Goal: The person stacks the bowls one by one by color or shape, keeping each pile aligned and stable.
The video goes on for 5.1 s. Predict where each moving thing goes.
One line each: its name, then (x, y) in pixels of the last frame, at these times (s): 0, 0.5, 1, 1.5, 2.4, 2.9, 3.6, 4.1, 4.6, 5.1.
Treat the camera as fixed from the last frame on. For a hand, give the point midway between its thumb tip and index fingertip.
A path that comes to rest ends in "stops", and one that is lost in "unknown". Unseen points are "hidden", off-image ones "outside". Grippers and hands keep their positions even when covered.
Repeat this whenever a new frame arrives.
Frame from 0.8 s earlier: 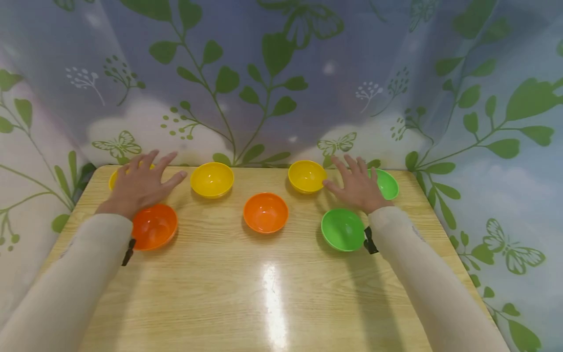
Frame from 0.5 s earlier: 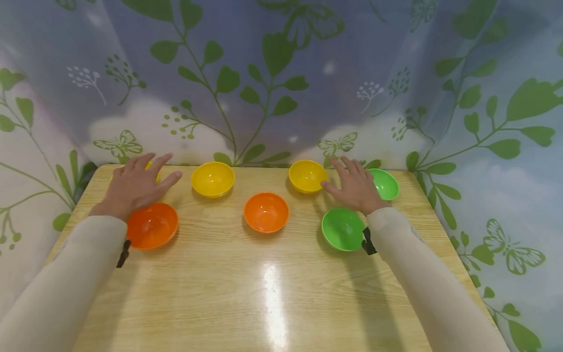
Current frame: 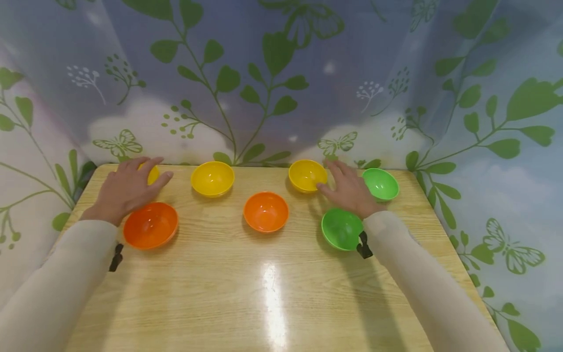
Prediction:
left hand: (174, 168) (163, 172) (154, 183) (144, 187) (142, 201) (146, 207) (151, 207) (152, 208) (148, 210) (147, 211)
right hand: (319, 172) (313, 173) (307, 174) (300, 177) (294, 185) (290, 190) (286, 195) (285, 197) (281, 199) (280, 199)

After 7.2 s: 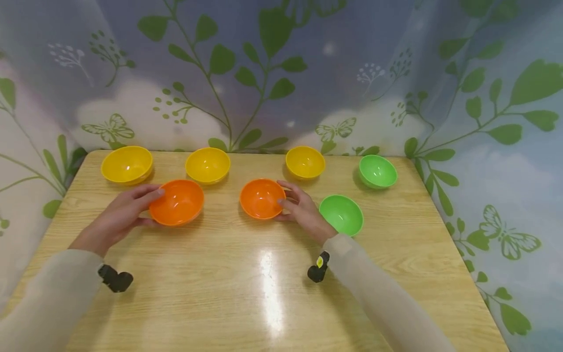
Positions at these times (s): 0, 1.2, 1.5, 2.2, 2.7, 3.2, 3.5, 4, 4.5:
orange plastic bowl: (176, 202) (208, 188) (216, 187) (230, 188) (237, 189) (242, 188) (245, 189) stops
left hand: (172, 188) (202, 175) (210, 173) (223, 175) (230, 177) (234, 176) (236, 176) (238, 176) (241, 176)

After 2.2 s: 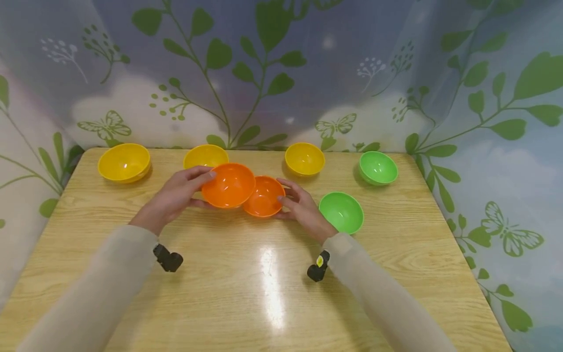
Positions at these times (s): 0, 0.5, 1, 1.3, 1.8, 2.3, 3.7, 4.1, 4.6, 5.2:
orange plastic bowl: (229, 186) (236, 187) (241, 186) (243, 187) (245, 186) (248, 187) (260, 189) stops
left hand: (222, 173) (229, 174) (232, 174) (234, 174) (236, 174) (239, 173) (246, 179) stops

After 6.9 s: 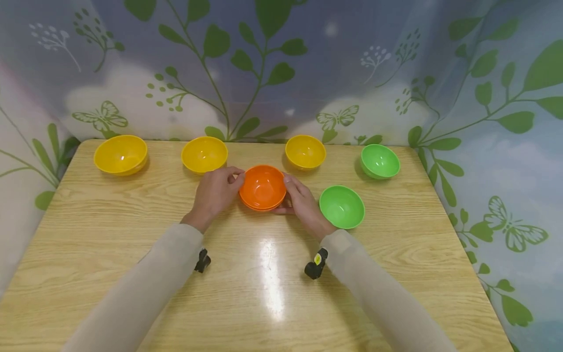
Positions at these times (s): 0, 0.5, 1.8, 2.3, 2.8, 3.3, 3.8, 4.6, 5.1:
left hand: (246, 175) (247, 175) (246, 176) (247, 175) (244, 175) (232, 166) (214, 158) (195, 153) (190, 155)

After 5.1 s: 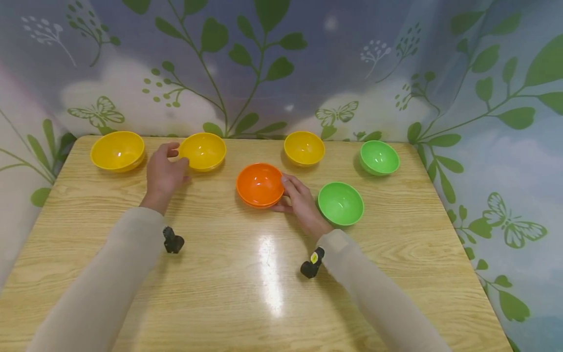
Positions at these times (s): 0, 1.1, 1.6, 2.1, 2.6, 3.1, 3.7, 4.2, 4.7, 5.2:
yellow plastic bowl: (202, 152) (202, 152) (202, 151) (203, 154) (208, 156) (214, 155) (217, 152) (224, 152) (233, 154) (241, 160)
left hand: (188, 152) (189, 151) (188, 152) (188, 153) (193, 153) (198, 151) (203, 147) (210, 145) (216, 147) (224, 151)

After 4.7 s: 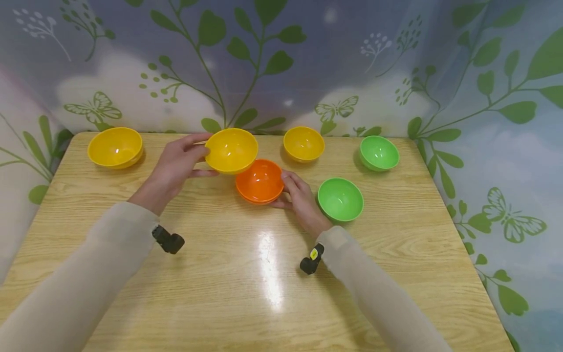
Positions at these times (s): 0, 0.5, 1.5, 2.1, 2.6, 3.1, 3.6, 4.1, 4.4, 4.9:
yellow plastic bowl: (231, 151) (239, 157) (249, 167) (254, 171) (258, 173) (259, 175) stops
left hand: (215, 143) (223, 147) (233, 155) (239, 158) (243, 162) (243, 163) stops

